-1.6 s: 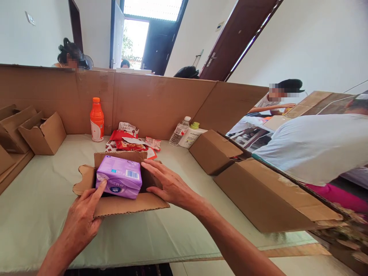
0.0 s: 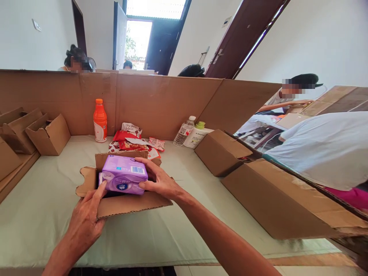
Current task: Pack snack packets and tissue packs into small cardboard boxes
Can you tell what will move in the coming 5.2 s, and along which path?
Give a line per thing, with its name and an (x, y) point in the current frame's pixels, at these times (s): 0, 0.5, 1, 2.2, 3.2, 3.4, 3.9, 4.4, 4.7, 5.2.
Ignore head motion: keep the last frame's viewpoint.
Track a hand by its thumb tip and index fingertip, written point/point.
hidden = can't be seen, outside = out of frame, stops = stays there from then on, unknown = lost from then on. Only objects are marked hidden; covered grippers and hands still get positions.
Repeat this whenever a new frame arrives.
purple tissue pack: (124, 176) (134, 176) (139, 178) (142, 180) (144, 171) (148, 169) (143, 175) (144, 169) (127, 176) (126, 176)
left hand: (94, 213)/(104, 180) (94, 212)/(108, 185) (94, 212)/(110, 193) stops
right hand: (136, 186)/(132, 160) (149, 183)/(141, 161) (156, 184)/(145, 163) (158, 184)/(147, 164) (158, 180)/(153, 156) (158, 181)/(152, 155) (155, 183)/(136, 171) (153, 174)/(143, 151) (133, 170)/(131, 154) (138, 183)/(130, 164)

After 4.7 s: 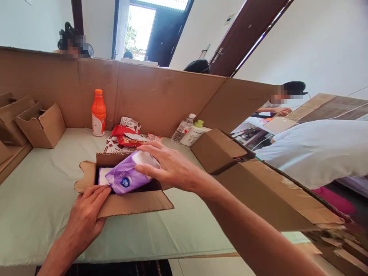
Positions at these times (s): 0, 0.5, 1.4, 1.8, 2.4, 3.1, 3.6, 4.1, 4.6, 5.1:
purple tissue pack: (131, 172) (130, 173) (134, 172) (132, 174) (131, 172) (133, 172) (132, 180) stops
left hand: (96, 208)/(112, 189) (96, 206)/(111, 189) (96, 205)/(111, 187) (97, 202)/(111, 189) (95, 203)/(112, 192) (95, 203)/(113, 193) (96, 200)/(112, 187) (93, 205)/(103, 204) (91, 206)/(99, 193) (93, 203)/(101, 187)
right hand: (138, 167)/(135, 150) (142, 181)/(133, 160) (139, 179)/(136, 169) (138, 179)/(134, 170) (137, 174)/(133, 167) (137, 175)/(132, 166) (158, 168)/(153, 165) (155, 176)/(149, 171) (153, 177)/(142, 179) (143, 169)/(139, 156)

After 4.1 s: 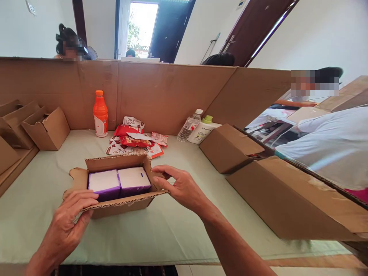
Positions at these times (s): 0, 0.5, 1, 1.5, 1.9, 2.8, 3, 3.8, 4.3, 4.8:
small taped cardboard box: (118, 189) (117, 190) (118, 187) (121, 189) (121, 189) (121, 191) (121, 193) (125, 194) (135, 198) (162, 193)
left hand: (91, 207)/(101, 206) (90, 207)/(97, 195) (92, 204)/(98, 189) (96, 201)/(96, 181) (97, 194)/(92, 174) (94, 193)/(95, 181) (93, 194)/(94, 182) (96, 194)/(96, 183) (103, 204)/(103, 186) (127, 199)/(128, 180)
right hand: (156, 177)/(150, 172) (152, 178)/(142, 180) (143, 170)/(140, 156) (143, 174)/(136, 167) (152, 168)/(137, 169) (149, 178)/(144, 168) (152, 182)/(145, 170) (156, 196)/(150, 174) (169, 201)/(161, 181) (193, 192)/(182, 176)

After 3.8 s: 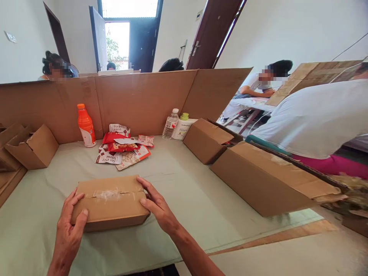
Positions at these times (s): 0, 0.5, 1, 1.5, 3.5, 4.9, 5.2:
small taped cardboard box: (112, 202) (120, 205) (141, 196) (193, 149) (188, 144) stops
small brown cardboard box: (35, 147) (35, 147) (35, 147) hidden (91, 192) (94, 194) (89, 196)
red snack packet: (122, 147) (122, 147) (122, 147) (122, 147) (122, 147) (125, 133) (92, 201)
left hand: (83, 207)/(84, 196) (91, 216)/(91, 198) (115, 207)/(115, 188) (179, 138)/(180, 133) (61, 215)/(74, 216) (70, 219)/(82, 218) (68, 218)/(73, 219)
right hand: (141, 199)/(135, 179) (153, 202)/(146, 183) (174, 190)/(165, 175) (220, 151)/(224, 146) (137, 195)/(134, 193) (127, 137)/(126, 133) (102, 190)/(98, 196)

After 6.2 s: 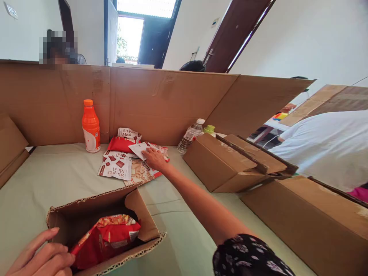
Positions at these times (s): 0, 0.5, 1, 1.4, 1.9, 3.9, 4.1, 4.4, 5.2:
small brown cardboard box: (101, 244) (106, 236) (106, 238) (108, 241) (102, 233) hidden (99, 230) (112, 239) (109, 235)
white Super Meal packet: (141, 150) (154, 151) (180, 173) (103, 244) hidden (111, 223) (111, 223) (111, 223) hidden
white Super Meal packet: (116, 166) (116, 166) (116, 166) (116, 166) (116, 166) (166, 147) (207, 165) (166, 221) (91, 230)
right hand: (148, 159)/(141, 154) (168, 138)/(160, 145) (181, 177)/(171, 169) (125, 233)/(106, 246) (94, 220)/(90, 229) (181, 149)/(176, 151) (212, 170)/(208, 172) (165, 217)/(175, 221) (125, 213)/(115, 226)

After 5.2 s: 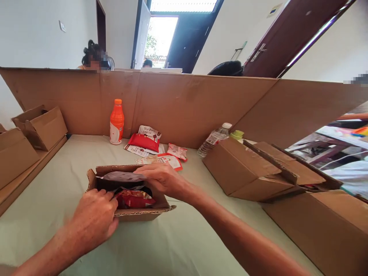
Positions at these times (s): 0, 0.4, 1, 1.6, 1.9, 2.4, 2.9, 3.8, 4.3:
small brown cardboard box: (129, 194) (129, 192) (127, 192) (127, 192) (127, 192) (128, 193) (127, 195) (149, 203) (255, 231)
white Super Meal packet: (122, 179) (118, 187) (127, 184) (127, 184) (127, 184) (127, 184) hidden hidden hidden
left hand: (110, 213)/(112, 210) (106, 214)/(115, 208) (92, 208)/(96, 193) (102, 200)/(99, 185) (100, 195)/(95, 176) (99, 197)/(107, 191) (99, 198)/(107, 186) (120, 212)/(132, 196) (197, 206)/(216, 205)
right hand: (144, 177)/(135, 185) (137, 187)/(133, 191) (165, 188)/(155, 188) (153, 194)/(146, 196) (153, 192)/(146, 181) (151, 181)/(148, 163) (145, 208)/(139, 181) (175, 219)/(165, 197) (295, 270)/(297, 244)

